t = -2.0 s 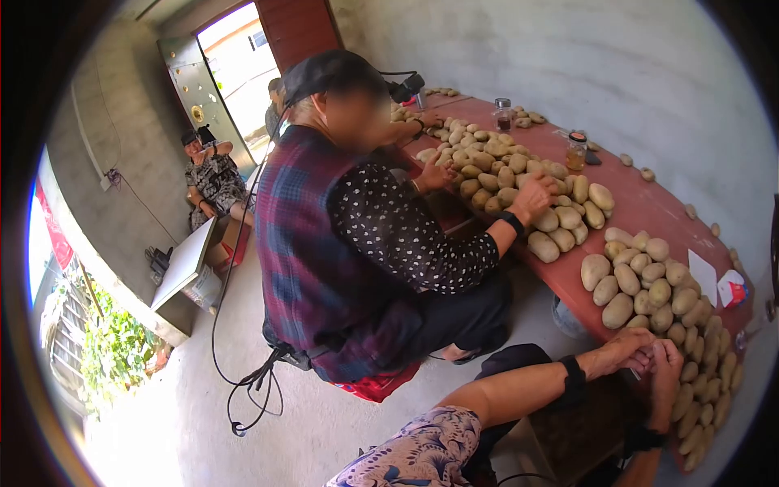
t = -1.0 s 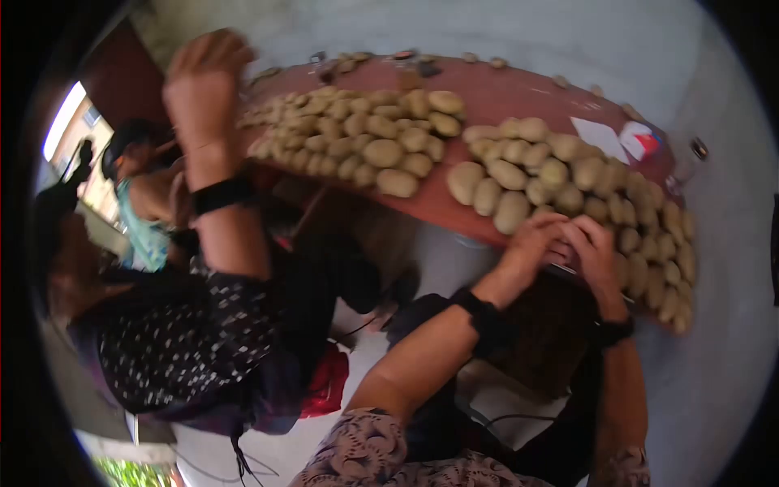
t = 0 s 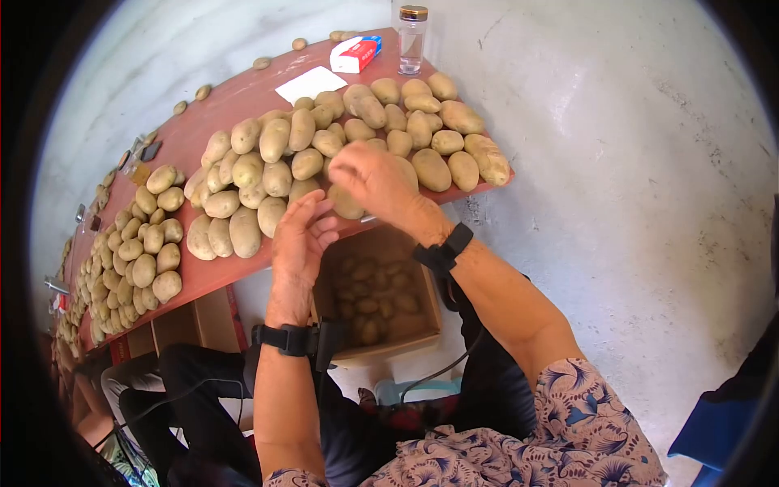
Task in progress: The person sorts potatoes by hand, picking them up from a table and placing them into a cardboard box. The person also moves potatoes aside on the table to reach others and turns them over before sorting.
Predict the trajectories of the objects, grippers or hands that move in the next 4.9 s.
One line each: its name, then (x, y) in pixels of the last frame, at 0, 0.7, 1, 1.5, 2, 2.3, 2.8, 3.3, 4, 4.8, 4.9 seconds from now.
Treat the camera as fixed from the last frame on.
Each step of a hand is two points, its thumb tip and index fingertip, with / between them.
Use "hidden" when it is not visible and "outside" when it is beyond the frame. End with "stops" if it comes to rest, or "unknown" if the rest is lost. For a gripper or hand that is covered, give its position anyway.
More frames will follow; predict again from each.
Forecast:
oval tan potato: (370, 111) (370, 111) (370, 111) (369, 113) (359, 171) (350, 257) hidden hidden hidden hidden hidden
small oblong potato: (422, 103) (422, 103) (422, 103) (422, 103) (422, 103) (422, 103) (419, 102) (416, 101) (355, 115) (342, 302) hidden
left hand: (309, 198)/(321, 192) (261, 202)/(276, 196) (252, 203)/(268, 197) (246, 204)/(260, 199) (260, 201)/(273, 195) (270, 198)/(282, 194) (267, 197)/(279, 192) (258, 202)/(270, 196) (257, 201)/(271, 194) (269, 201)/(283, 195) (270, 201)/(284, 195)
right hand: (336, 177)/(340, 171) (344, 157)/(345, 136) (363, 96)/(371, 72) (363, 120)/(357, 112) (355, 180)/(345, 171) (363, 240)/(348, 225) (425, 106)/(423, 84) (410, 110)/(413, 91) (366, 116)/(363, 97) (322, 183)/(320, 176) (325, 162)/(323, 152)

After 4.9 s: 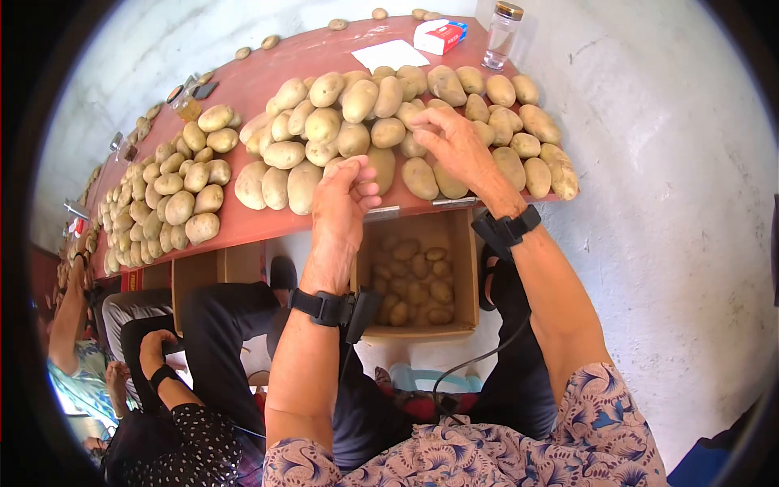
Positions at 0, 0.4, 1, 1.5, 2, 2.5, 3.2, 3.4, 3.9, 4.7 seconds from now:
pale oblong potato: (410, 114) (409, 117) (430, 113) (440, 110) (413, 246) hidden hidden hidden hidden hidden
long pale potato: (359, 100) (359, 100) (359, 100) (359, 100) (359, 100) (359, 100) (359, 100) (427, 97) (476, 100) hidden
oblong tan potato: (388, 96) (388, 96) (388, 96) (388, 96) (388, 96) (388, 96) (410, 101) (442, 113) stops
right hand: (417, 135)/(415, 125) (398, 127)/(397, 117) (425, 117)/(433, 104) (451, 98)/(450, 95) (431, 175)/(425, 172) (418, 120)/(420, 95) (405, 103)/(416, 96) (426, 100)/(435, 98) (469, 97)/(468, 88) (463, 132)/(460, 122)

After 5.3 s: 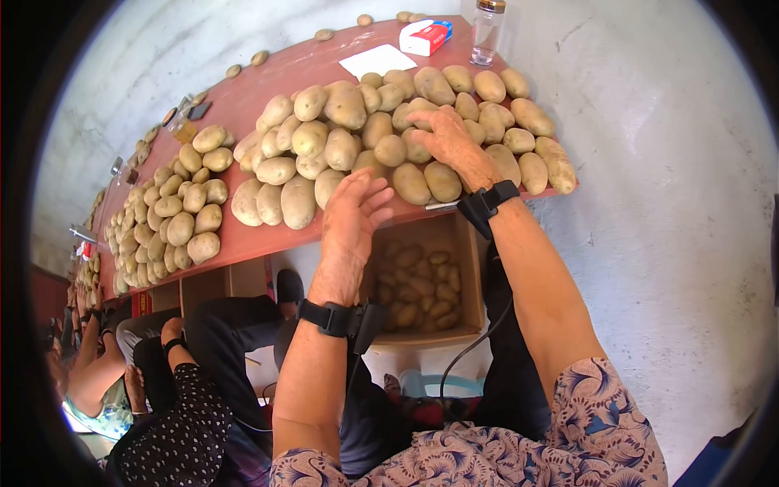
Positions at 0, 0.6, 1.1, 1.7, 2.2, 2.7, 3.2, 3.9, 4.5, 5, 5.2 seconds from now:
oblong tan potato: (420, 116) (390, 176) hidden hidden hidden hidden hidden hidden hidden hidden hidden
plump tan potato: (389, 150) (389, 150) (389, 150) (384, 152) (397, 124) (398, 265) hidden hidden hidden hidden hidden
oval tan potato: (410, 184) (410, 184) (410, 184) (410, 184) (410, 184) (410, 184) (409, 188) (408, 185) (400, 185) (393, 247) (403, 285)
left hand: (362, 174)/(370, 170) (354, 175)/(361, 170) (354, 179)/(358, 173) (345, 180)/(354, 174) (335, 179)/(345, 173) (327, 174)/(336, 168) (335, 174)/(344, 168) (334, 176)/(343, 168) (326, 177)/(336, 170) (311, 181)/(320, 174) (318, 179)/(326, 173)
right hand: (414, 137)/(410, 118) (411, 165)/(401, 167) (403, 155)/(398, 128) (393, 165)/(380, 141) (408, 119)/(395, 103) (402, 252)/(384, 242) (411, 193)/(411, 186) (417, 198)/(409, 174) (410, 197)/(397, 175) (408, 259)/(387, 230) (415, 267)/(397, 242)

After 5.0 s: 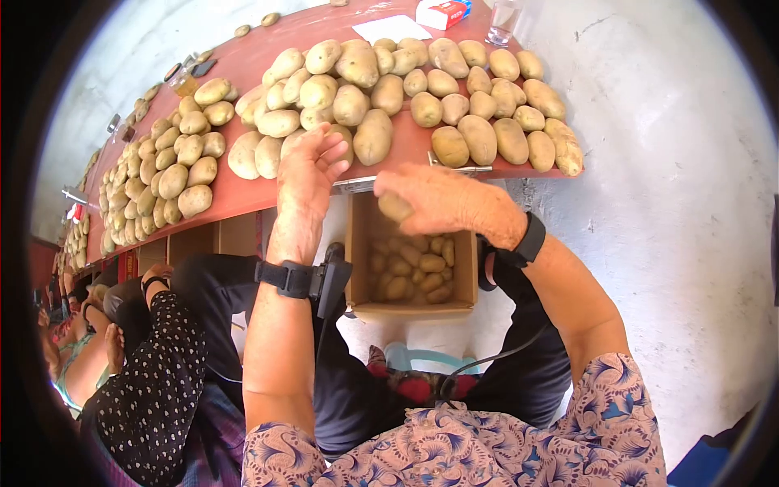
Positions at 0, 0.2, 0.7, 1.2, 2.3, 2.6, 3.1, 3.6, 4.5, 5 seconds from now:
oval tan potato: (394, 205) (403, 245) hidden hidden hidden hidden hidden hidden hidden hidden
long tan potato: (477, 139) (477, 139) (477, 139) (477, 139) (473, 131) (464, 134) (457, 141) (426, 179) hidden hidden
left hand: (316, 129)/(325, 126) (323, 127)/(332, 124) (335, 127)/(345, 125) unknown
right hand: (410, 218)/(390, 186) (416, 227)/(400, 200) (450, 162)/(445, 138) (445, 165)/(429, 140) (470, 146)/(476, 120) (453, 158)/(464, 126) (455, 156)/(446, 125) (423, 178)/(413, 151) (429, 170)/(421, 154) (437, 168)/(425, 147)

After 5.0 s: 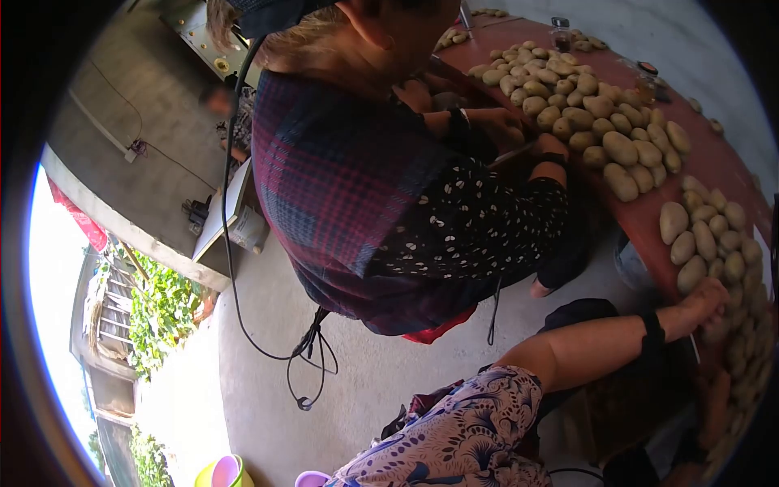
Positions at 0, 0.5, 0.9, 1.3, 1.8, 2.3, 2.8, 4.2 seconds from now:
left hand: (725, 294)/(725, 299) (715, 271)/(715, 278) (697, 253)/(698, 260) (664, 253)/(667, 258) (701, 351)/(703, 352) (627, 378)/(628, 379) (634, 372)/(636, 375) (633, 383)/(634, 383)
right hand: (703, 386)/(714, 369) (710, 378)/(715, 370) (712, 372)/(714, 371) (711, 367)/(710, 375) (704, 386)/(710, 380) (736, 404)/(743, 400) (734, 401)/(746, 390) (733, 417)/(744, 404)

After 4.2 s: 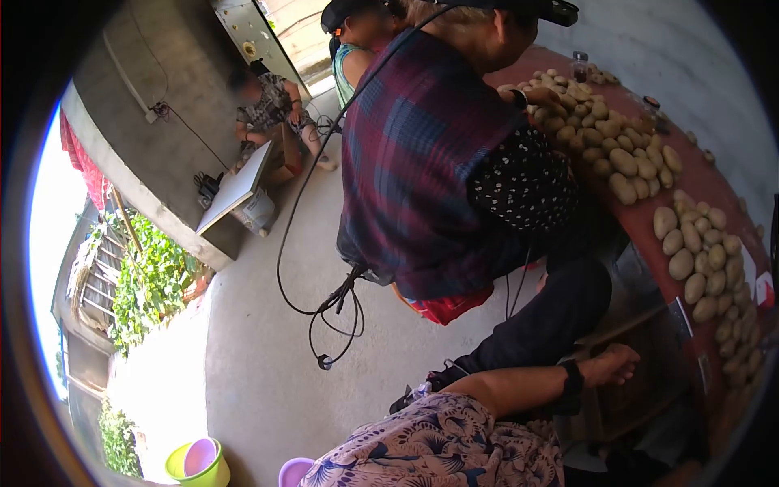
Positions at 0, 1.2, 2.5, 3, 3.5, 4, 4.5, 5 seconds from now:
small pale potato: (740, 402) (740, 402) (734, 398) (727, 400) (721, 394) (722, 388) stops
left hand: (636, 353)/(636, 358) (637, 368)/(636, 371) (634, 373)/(635, 376) (631, 387)/(632, 390) (632, 397)/(631, 400) (624, 389)/(624, 393) (623, 392)/(622, 396) (618, 394)/(617, 397)
right hand: (730, 397)/(739, 386) (712, 390)/(721, 378) (725, 400)/(738, 391) (727, 397)/(731, 395) (714, 393)/(727, 382) (713, 389)/(724, 380) stops

